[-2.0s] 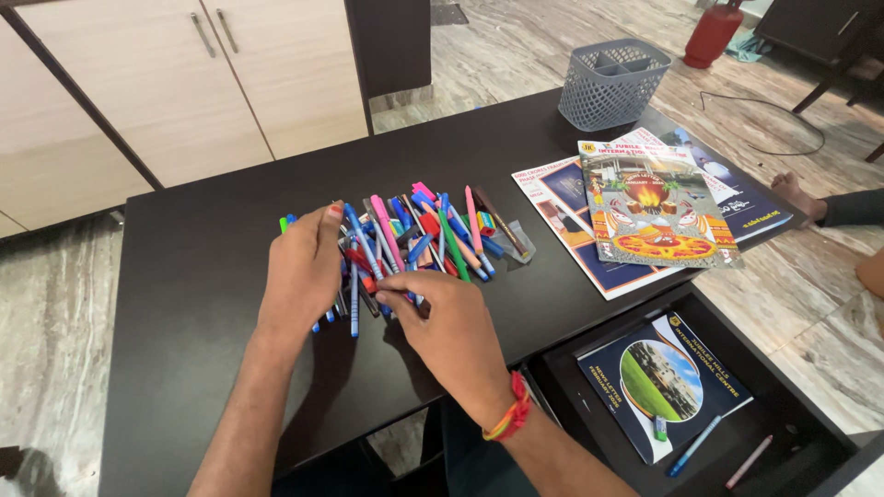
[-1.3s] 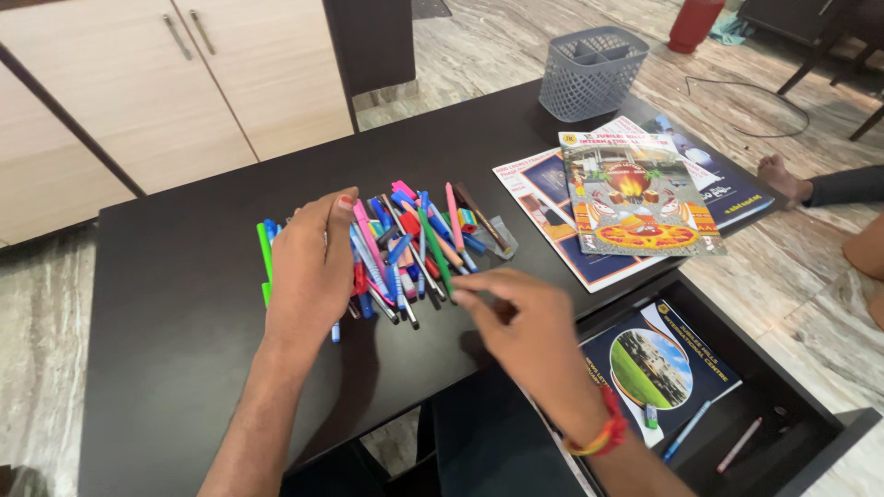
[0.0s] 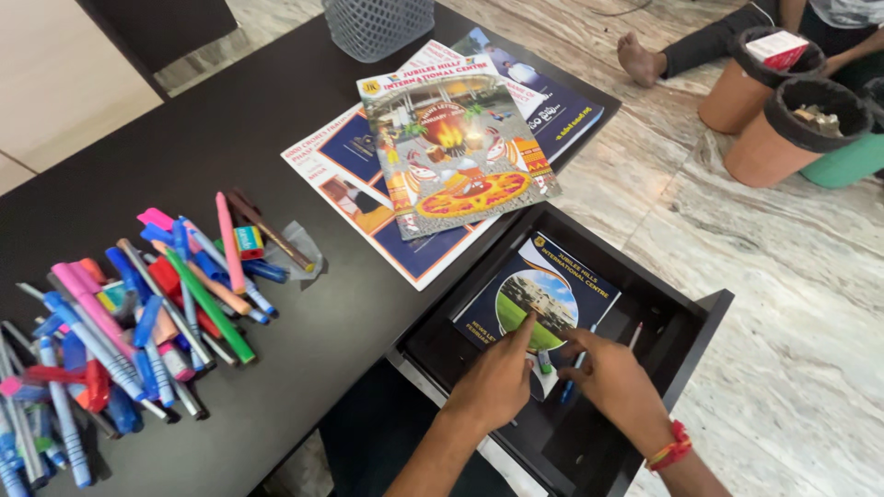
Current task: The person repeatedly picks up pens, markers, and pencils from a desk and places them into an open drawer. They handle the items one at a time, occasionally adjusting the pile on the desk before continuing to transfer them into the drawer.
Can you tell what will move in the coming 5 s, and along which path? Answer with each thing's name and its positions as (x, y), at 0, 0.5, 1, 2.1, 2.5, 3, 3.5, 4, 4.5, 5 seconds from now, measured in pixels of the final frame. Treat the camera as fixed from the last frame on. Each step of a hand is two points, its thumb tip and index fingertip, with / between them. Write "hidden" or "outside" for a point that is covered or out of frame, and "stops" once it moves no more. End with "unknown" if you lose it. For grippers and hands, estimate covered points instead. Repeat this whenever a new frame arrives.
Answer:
small green and white eraser: (544, 363) (546, 358) (546, 340) (461, 283) (245, 299) (79, 316) (92, 340) stops
left hand: (531, 364)/(528, 310) (534, 367)/(539, 311) (536, 345)/(542, 307) (428, 344)/(409, 282) (153, 373)/(49, 309) outside (18, 387)/outside (160, 391)/(168, 364) (454, 388)/(469, 364) (473, 367)/(482, 363)
right hand: (562, 375)/(561, 332) (556, 371)/(557, 344) (559, 355)/(557, 338) (471, 322)/(470, 304) (238, 391)/(182, 349) (99, 432)/outside (155, 406)/(47, 404) (434, 373)/(424, 344) (530, 428)/(517, 407) (529, 434)/(524, 417)

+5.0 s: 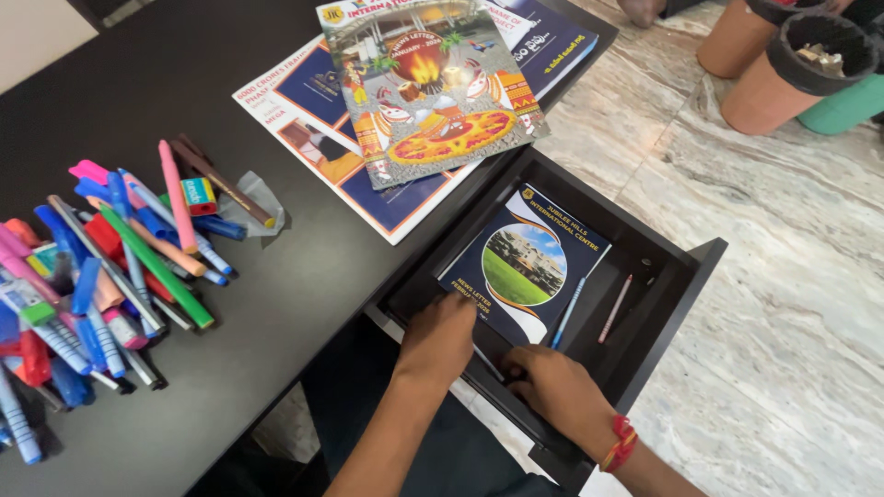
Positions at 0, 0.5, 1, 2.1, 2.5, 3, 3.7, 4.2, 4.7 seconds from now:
grey-blue striped pen: (486, 360) (491, 361) (497, 332) (573, 268) (479, 243) (140, 254) (121, 276) stops
left hand: (457, 323)/(467, 319) (464, 322)/(468, 322) (464, 317)/(473, 310) (529, 339)/(535, 331) (422, 354)/(451, 330) outside outside outside (262, 257)/(252, 210)
right hand: (514, 388)/(510, 371) (511, 384)/(512, 367) (528, 354)/(528, 348) (610, 212)/(621, 185) (401, 162)/(436, 108) outside (40, 367)/(21, 350) (234, 309)/(221, 289) (579, 256)/(581, 238)

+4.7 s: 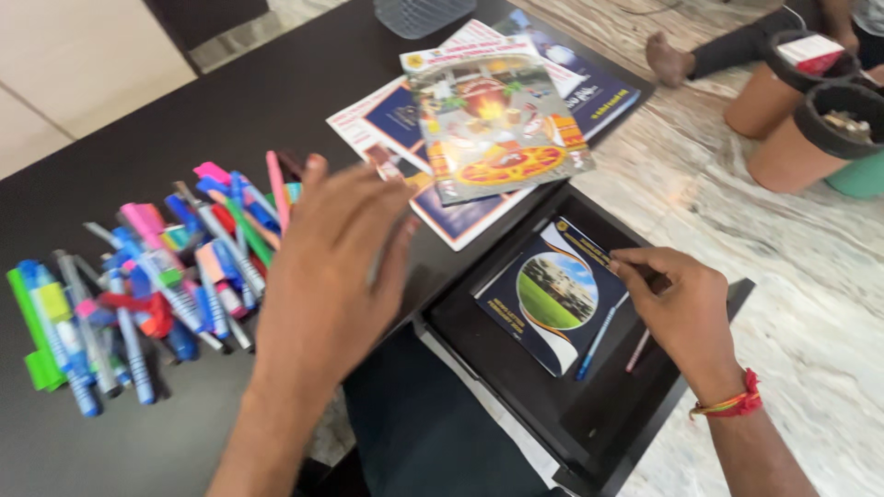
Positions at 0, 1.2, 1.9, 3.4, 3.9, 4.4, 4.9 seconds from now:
light blue pen with blue cap: (597, 341) (607, 335) (619, 308) (267, 218) (264, 231) (279, 222) (297, 212)
left hand: (406, 229)/(409, 193) (598, 372)/(590, 348) (589, 333)/(588, 318) (210, 137)/(218, 161) (232, 163)/(242, 189) (297, 161)/(302, 168) (570, 281)/(561, 271)
right hand: (620, 267)/(622, 253) (656, 318)/(629, 295) (667, 284)/(668, 277) (301, 287)/(301, 267) (292, 273)/(283, 256) (436, 253)/(434, 233) (639, 276)/(635, 260)

